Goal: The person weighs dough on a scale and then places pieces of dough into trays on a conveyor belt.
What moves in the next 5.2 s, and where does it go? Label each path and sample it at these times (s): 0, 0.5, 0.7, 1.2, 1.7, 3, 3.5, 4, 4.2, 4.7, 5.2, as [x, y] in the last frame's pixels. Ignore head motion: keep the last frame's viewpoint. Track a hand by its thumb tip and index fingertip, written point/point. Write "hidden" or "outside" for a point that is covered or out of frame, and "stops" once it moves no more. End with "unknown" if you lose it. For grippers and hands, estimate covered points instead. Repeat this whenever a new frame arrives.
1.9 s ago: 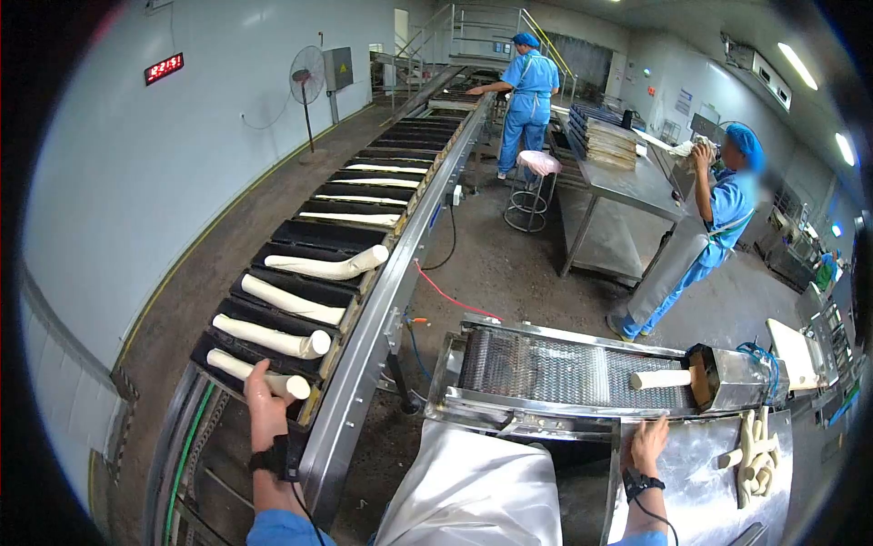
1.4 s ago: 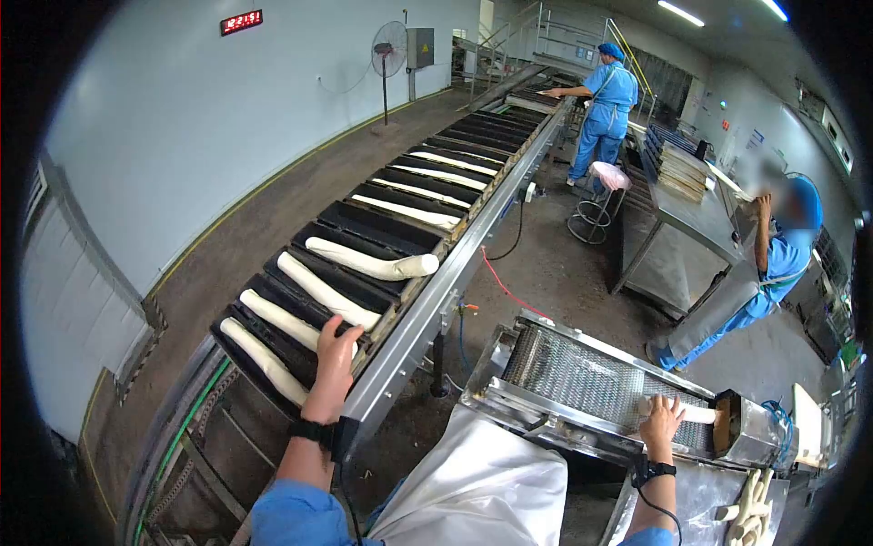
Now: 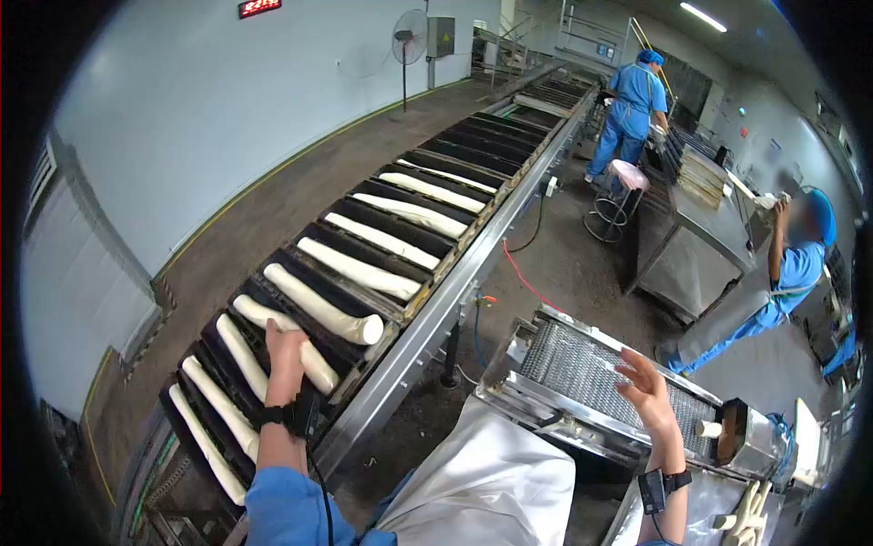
dough log: [286, 339] [263, 373] [263, 373] hidden hidden hidden hidden hidden hidden hidden hidden
dough log: [322, 307] [282, 330] [263, 340] hidden hidden hidden hidden hidden hidden hidden hidden
dough log: [708, 429] [708, 429] [720, 415] [720, 417] [695, 491] [686, 538] [686, 538] [686, 538] [686, 538] [703, 517] [703, 502]
dough log: hidden hidden hidden hidden hidden [714, 417] [709, 409] [708, 407] [692, 458] [700, 505] [694, 492]
left hand: [301, 329]/[279, 313] [324, 346]/[310, 315] [303, 363]/[294, 329] [306, 375]/[306, 348] [436, 346]/[451, 335] [458, 329]/[460, 319] [449, 331]/[454, 323] [450, 328]/[454, 322] [449, 328]/[454, 320] [330, 347]/[328, 321] [234, 407]/[208, 402]
right hand: [621, 387]/[624, 348] [652, 419]/[661, 402] [662, 416]/[678, 395] [652, 423]/[662, 407] outside [679, 473]/[695, 469] [667, 417]/[683, 394] [658, 424]/[669, 415] [669, 523]/[683, 520] outside/[692, 541] [651, 538]/[675, 528]

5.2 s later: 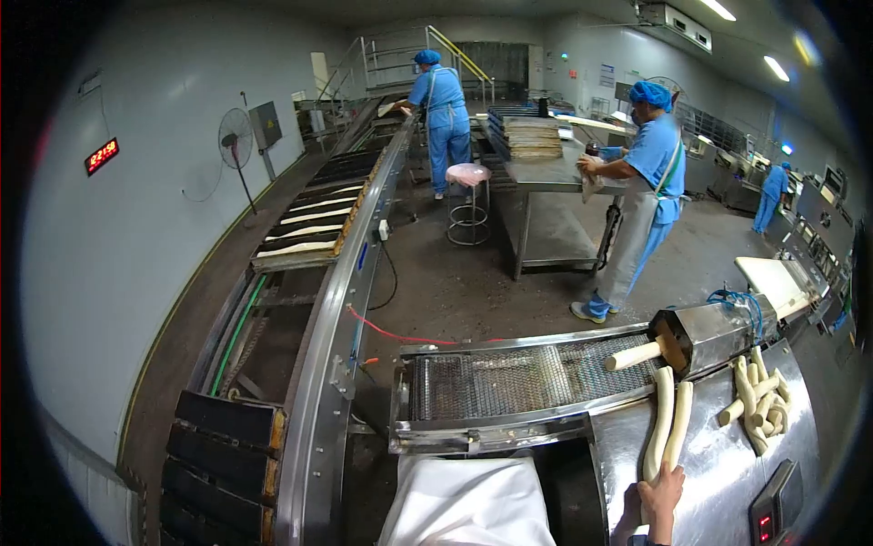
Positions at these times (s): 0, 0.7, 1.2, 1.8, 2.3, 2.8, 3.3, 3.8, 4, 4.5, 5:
dough log: [678, 429] [660, 438] [465, 431] [188, 431] [188, 431] [188, 431] [188, 431] [188, 431] [184, 496] [201, 495] [186, 486]
dough log: [662, 426] [637, 435] [449, 430] [171, 467] [176, 463] [175, 460] [186, 486] [199, 521] [170, 509] stops
dough log: [634, 356] [634, 356] [634, 356] [634, 356] [489, 392] [215, 322] [195, 444] stops
dough log: hidden hidden hidden [353, 480] [353, 480] [353, 480] [353, 480] [521, 411] [376, 412] [159, 353] [188, 369]
left hand: [214, 545]/outside [234, 469]/[211, 453] [229, 455]/[201, 444] [217, 456]/[198, 445] [228, 446]/[210, 436] [230, 445]/[212, 435] [190, 461]/[182, 463] [197, 506]/[191, 504] [190, 493]/[180, 485] [184, 481]/[181, 483] [251, 403]/[220, 400]
right hand: [643, 489]/[664, 465] [625, 504]/[641, 479] [492, 445]/[471, 402] [424, 396]/[411, 371] [455, 412]/[454, 394] [291, 268]/[299, 225] [506, 390]/[498, 355] [544, 383]/[545, 372] [511, 340]/[512, 318] [318, 285]/[307, 227] [499, 314]/[491, 286]

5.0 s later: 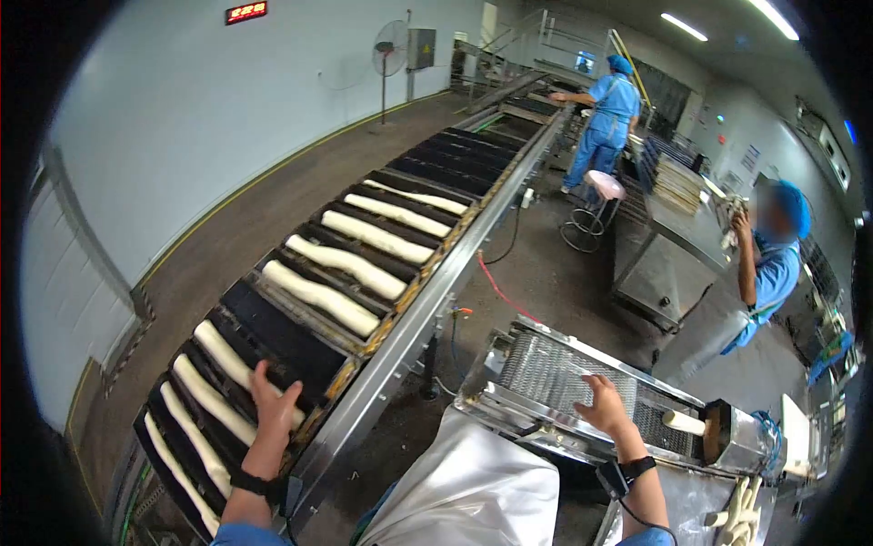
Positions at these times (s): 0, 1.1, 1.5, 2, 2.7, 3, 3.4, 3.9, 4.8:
dough log: [241, 371] [237, 345] [239, 341] [239, 341] [239, 341] [239, 341] hidden hidden hidden
dough log: [683, 423] [612, 268] [279, 311] [270, 290] [301, 278] [395, 201] hidden hidden hidden
dough log: hidden hidden hidden [692, 296] [692, 296] [683, 237] [694, 262] [713, 301] [728, 279]
left hand: [296, 385]/[262, 363] [299, 359]/[264, 364] [268, 323]/[257, 330] [273, 322]/[257, 296] [286, 304]/[267, 304] [464, 192]/[465, 181] [515, 217]/[522, 206] [529, 218]/[532, 208] [526, 214]/[529, 205]
right hand: [576, 410]/[584, 378] [634, 260]/[634, 237] [515, 314]/[468, 269] [623, 300]/[621, 287] [665, 299]/[666, 279] [669, 284]/[669, 274] [691, 323]/[698, 322] [704, 349]/[713, 336] [694, 318]/[705, 312]

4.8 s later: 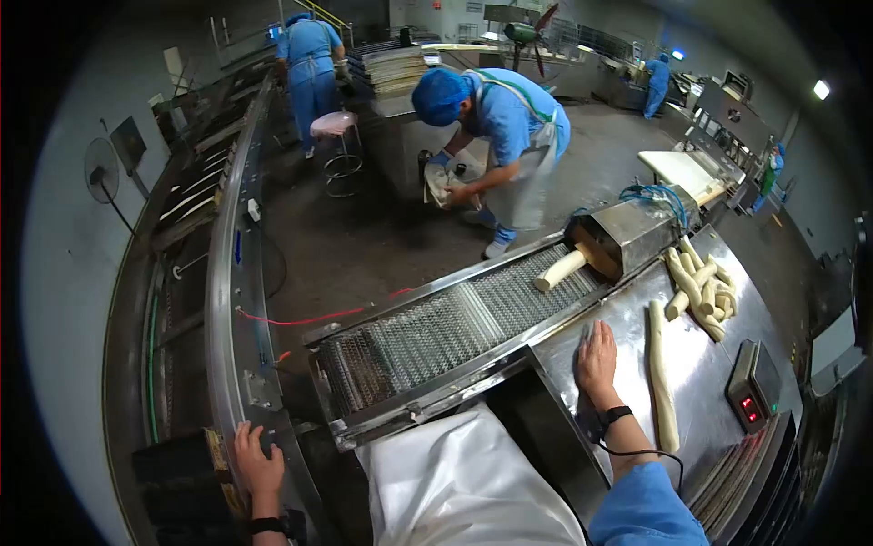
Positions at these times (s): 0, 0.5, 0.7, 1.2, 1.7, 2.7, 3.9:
dough log: [561, 269] [551, 268] [546, 272] [597, 329] [638, 384] [635, 369] [635, 369]
dough log: hidden hidden hidden hidden [586, 261] [586, 261] [583, 332]
right hand: [587, 346]/[599, 324] [511, 308]/[502, 288] [495, 307]/[492, 299] [623, 400]/[625, 383] [627, 387]/[643, 368] [625, 376]/[649, 365] [623, 397]/[626, 388]

